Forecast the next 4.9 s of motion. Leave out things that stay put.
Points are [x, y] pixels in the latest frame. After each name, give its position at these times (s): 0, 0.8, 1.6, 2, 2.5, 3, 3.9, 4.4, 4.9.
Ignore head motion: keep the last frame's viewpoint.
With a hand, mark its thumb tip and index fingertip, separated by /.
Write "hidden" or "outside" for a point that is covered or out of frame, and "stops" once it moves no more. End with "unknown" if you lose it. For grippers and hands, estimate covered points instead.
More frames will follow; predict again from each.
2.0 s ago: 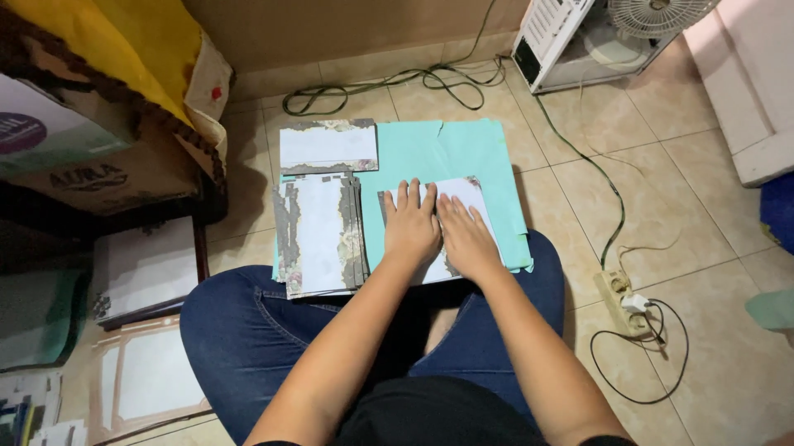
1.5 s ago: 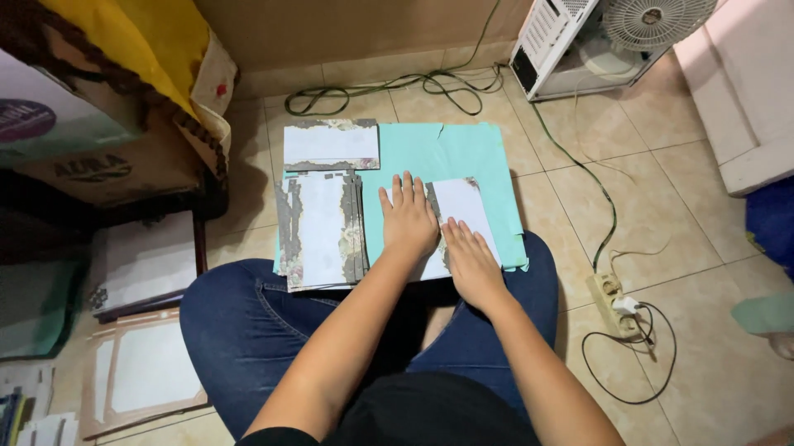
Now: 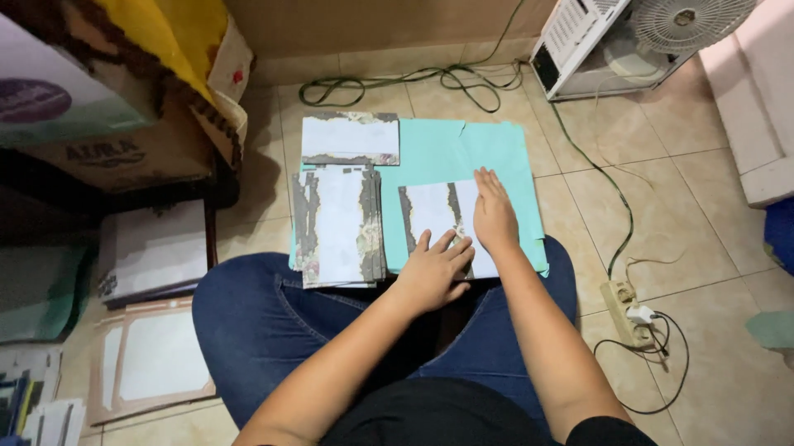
stack of folded floral cards: [337, 228] [337, 228] [326, 217] [301, 210] [366, 186] [454, 198] [455, 210] [456, 222] [453, 218]
white card with gray floral border: [432, 229] [349, 218] hidden hidden hidden hidden hidden hidden hidden
left hand: [464, 287]/[473, 247] [372, 272]/[383, 243] [314, 216]/[277, 208] [292, 212]/[283, 216] [343, 216]/[330, 196] [408, 215]/[395, 164] [419, 221]/[390, 167] [427, 232]/[420, 206] [415, 229]/[417, 219]
right hand: [484, 196]/[475, 172] [478, 190]/[474, 173] [356, 207]/[369, 195] [348, 221]/[351, 196] [405, 218]/[418, 189] [481, 223]/[495, 196] [494, 229]/[523, 181] [472, 241]/[479, 215] [418, 227]/[417, 201]

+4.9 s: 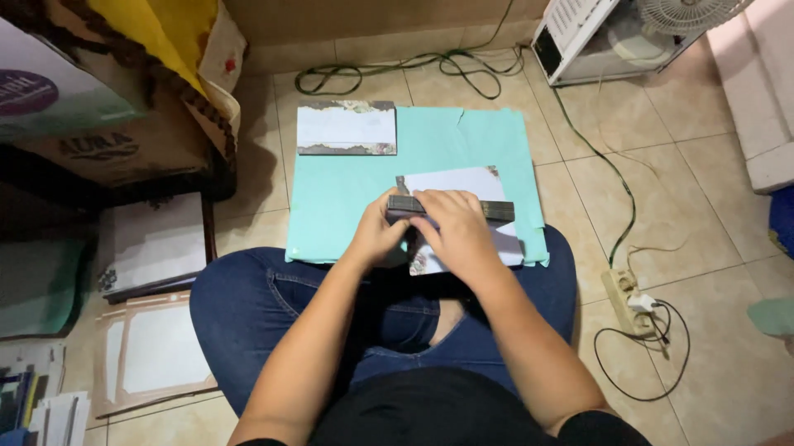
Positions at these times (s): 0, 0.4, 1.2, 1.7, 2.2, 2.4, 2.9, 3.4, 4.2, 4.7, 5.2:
stack of folded floral cards: [449, 211] [448, 211] [451, 216] [445, 219] [472, 167] [453, 154] [342, 108] [334, 125] [352, 139] stops
left hand: [411, 223]/[413, 213] [420, 227]/[412, 198] [412, 218]/[409, 210] [413, 222]/[408, 212] [397, 222]/[402, 185] [421, 216]/[408, 191] [307, 110]/[285, 96] [309, 126]/[292, 125] [320, 154]/[295, 100] [329, 166]/[306, 125] [322, 162]/[300, 126]
right hand: [414, 221]/[412, 195] [418, 213]/[416, 199] [498, 215]/[499, 203] [440, 231]/[436, 204] [507, 171]/[503, 158] [485, 171]/[486, 164] [376, 128]/[390, 118] [365, 128]/[392, 117] [383, 143]/[407, 93] [389, 151]/[387, 123] [384, 155]/[387, 132]

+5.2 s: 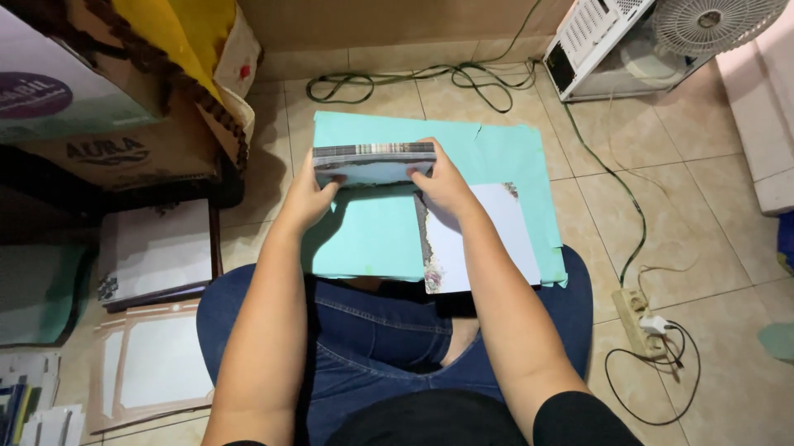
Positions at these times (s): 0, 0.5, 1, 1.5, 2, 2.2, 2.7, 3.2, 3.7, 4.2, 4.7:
stack of folded floral cards: [373, 164] [373, 164] [373, 163] [374, 158] [367, 141] [370, 134] [361, 122] [359, 128] stops
left hand: [344, 180]/[322, 142] [341, 180]/[323, 147] [342, 177]/[325, 136] [341, 177]/[318, 143] [334, 141]/[312, 127] [299, 126]/[295, 122] [302, 134]/[305, 136] [295, 135]/[306, 132] [306, 146]/[291, 128] [481, 247]/[488, 219] [478, 237]/[482, 213]
right hand: [408, 175]/[411, 152] [407, 174]/[423, 143] [409, 179]/[418, 143] [406, 179]/[410, 142] [403, 155]/[407, 146] [405, 137]/[411, 136] [397, 133]/[407, 126] [404, 123]/[415, 125] [433, 168]/[452, 143] [494, 246]/[529, 231] [516, 242]/[531, 220]

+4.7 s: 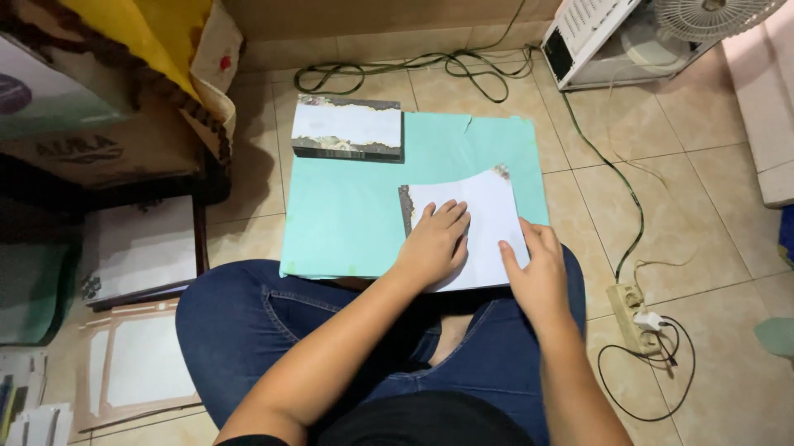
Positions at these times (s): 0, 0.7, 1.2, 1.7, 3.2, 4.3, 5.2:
white card with gray floral border: [463, 233] [455, 238] [435, 240] [434, 243] [434, 254] [434, 244] [413, 251]
left hand: [464, 239]/[469, 213] [470, 225]/[466, 220] [452, 233]/[462, 202] [452, 229]/[448, 198] [450, 238]/[444, 205] [372, 352]/[354, 357] [431, 318]/[457, 247]
right hand: [503, 245]/[519, 222] [501, 249]/[513, 227] [471, 248]/[459, 225] [468, 228]/[455, 197] [464, 233]/[449, 203] [464, 230]/[460, 198] [485, 220]/[467, 203]

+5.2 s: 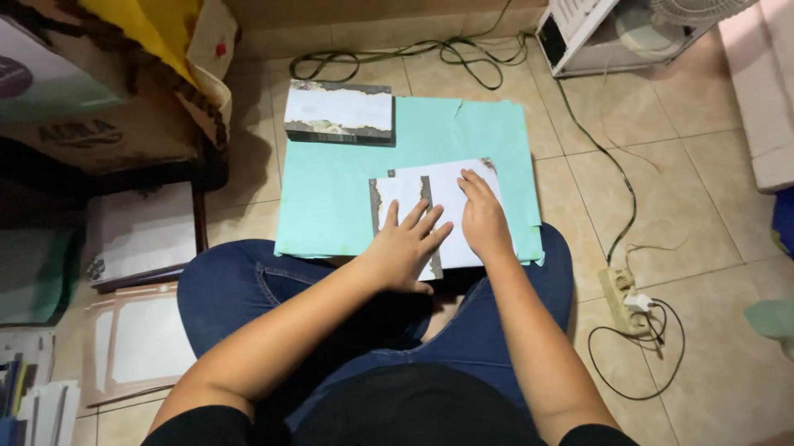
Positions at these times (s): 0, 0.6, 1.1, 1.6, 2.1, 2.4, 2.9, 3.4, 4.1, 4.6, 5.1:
white card with gray floral border: [406, 227] [335, 215] stops
white card with gray floral border: [454, 213] [454, 213] [445, 212] [446, 216] [440, 218] [442, 218] [440, 218] [437, 218] [430, 216] stops
left hand: [424, 292]/[448, 223] [379, 271]/[358, 217] [450, 229]/[445, 196] [453, 231]/[453, 201] [451, 212]/[449, 198] [440, 203]/[450, 205] [446, 208]/[450, 201] [447, 210]/[449, 203] [436, 230]/[449, 194] [441, 199]/[444, 168] [440, 195]/[437, 165]
right hand: [475, 196]/[458, 180] [469, 198]/[456, 182] [487, 211]/[504, 193] [494, 212]/[481, 200] [471, 226]/[463, 200] [462, 232]/[459, 206] [467, 224]/[459, 205] [441, 246]/[466, 200] [464, 234]/[453, 207] [457, 212]/[453, 183] [465, 240]/[452, 211]

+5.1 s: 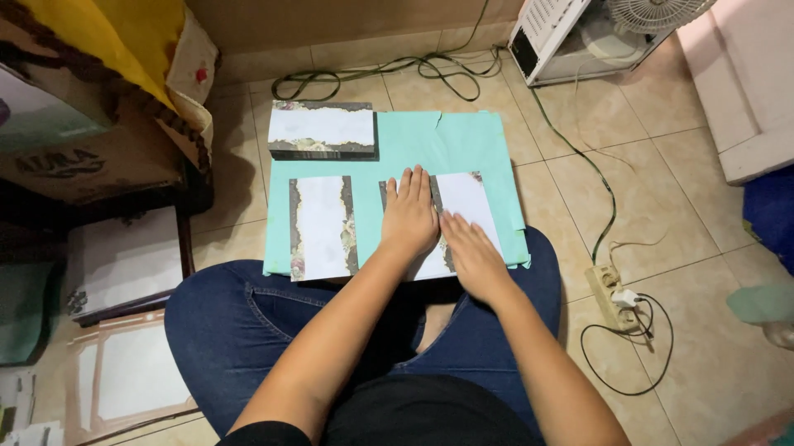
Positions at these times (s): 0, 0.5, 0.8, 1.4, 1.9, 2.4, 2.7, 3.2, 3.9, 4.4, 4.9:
right hand: [455, 246]/[441, 218] [454, 246]/[445, 217] [445, 210]/[438, 184] [455, 241]/[439, 211] [456, 252]/[439, 222] [441, 205]/[437, 177] [456, 256]/[449, 227] [444, 206]/[436, 181] [438, 193]/[431, 170] [449, 239]/[437, 212] [449, 241]/[441, 212]

